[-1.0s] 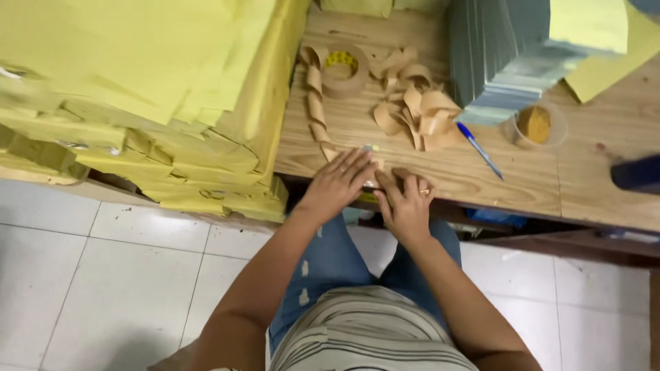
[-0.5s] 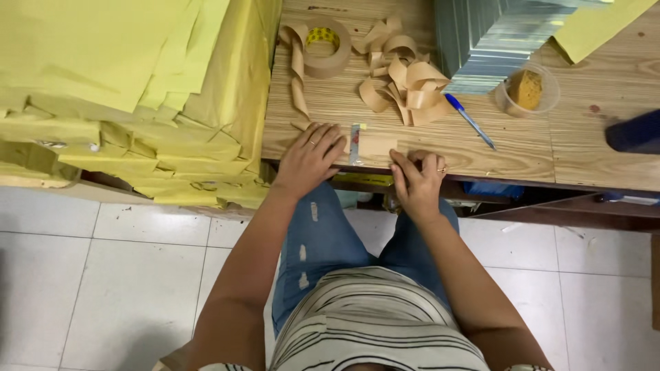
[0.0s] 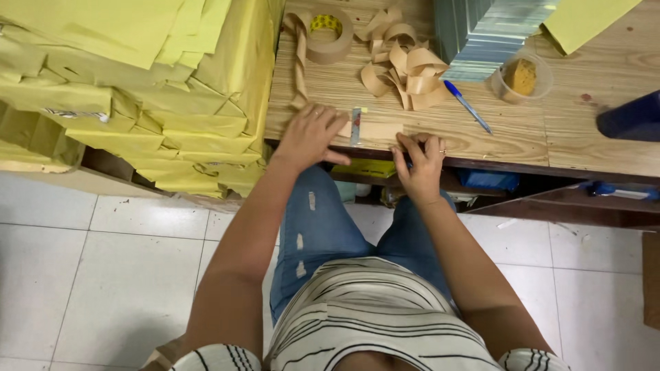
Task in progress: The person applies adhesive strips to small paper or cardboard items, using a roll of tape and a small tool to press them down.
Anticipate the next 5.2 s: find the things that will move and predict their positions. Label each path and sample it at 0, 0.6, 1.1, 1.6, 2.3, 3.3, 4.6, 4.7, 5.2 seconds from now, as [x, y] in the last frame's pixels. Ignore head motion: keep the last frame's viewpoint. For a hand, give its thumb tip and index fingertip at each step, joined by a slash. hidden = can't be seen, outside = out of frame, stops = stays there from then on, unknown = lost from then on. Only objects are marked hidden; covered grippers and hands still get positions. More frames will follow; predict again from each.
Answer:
long curled brown tape strip: [300, 82] [299, 92] [295, 99] [296, 99] [304, 97] [301, 95] [290, 100] [284, 102] [315, 95]
short brown tape piece: [383, 131] [384, 130] [384, 129] [384, 129] [387, 128] [390, 115] hidden hidden hidden
short brown tape piece: hidden hidden hidden hidden hidden hidden [369, 126] [370, 128] [387, 125]
left hand: [342, 152]/[348, 116] [347, 140]/[346, 128] [345, 150]/[353, 126] [354, 152]/[355, 124] [350, 147]/[356, 122] [356, 156]/[362, 120] [340, 113]/[325, 116] [342, 115]/[321, 117] [356, 153]/[352, 122]
right hand: [389, 147]/[394, 135] [389, 146]/[396, 132] [390, 145]/[398, 131] [390, 143]/[399, 130] [395, 134]/[405, 130] [392, 121]/[396, 108] [368, 148]/[382, 128] [370, 148]/[384, 128] [386, 149]/[403, 131]

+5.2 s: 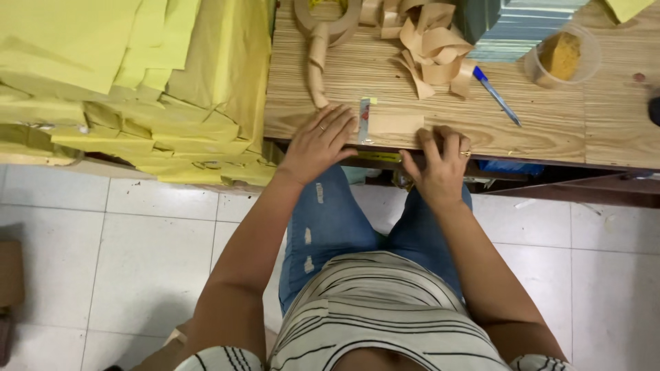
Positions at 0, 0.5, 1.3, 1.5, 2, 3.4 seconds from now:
roll of brown paper tape: [327, 15] [327, 15] [327, 15] [327, 15] [324, 7] outside
long curled brown tape strip: [317, 87] [317, 86] [319, 83] [322, 78] [335, 111] [343, 46]
short brown tape piece: [397, 124] [397, 124] [347, 164] [399, 72] hidden hidden
left hand: [362, 153]/[358, 120] [353, 144]/[362, 119] [355, 138]/[359, 120] [355, 142]/[359, 119] [358, 39]/[346, 4] outside
right hand: [395, 150]/[415, 130] [396, 149]/[417, 130] [361, 160]/[360, 150] [418, 85]/[427, 70] [388, 110]/[399, 95] [340, 21]/[342, 10]

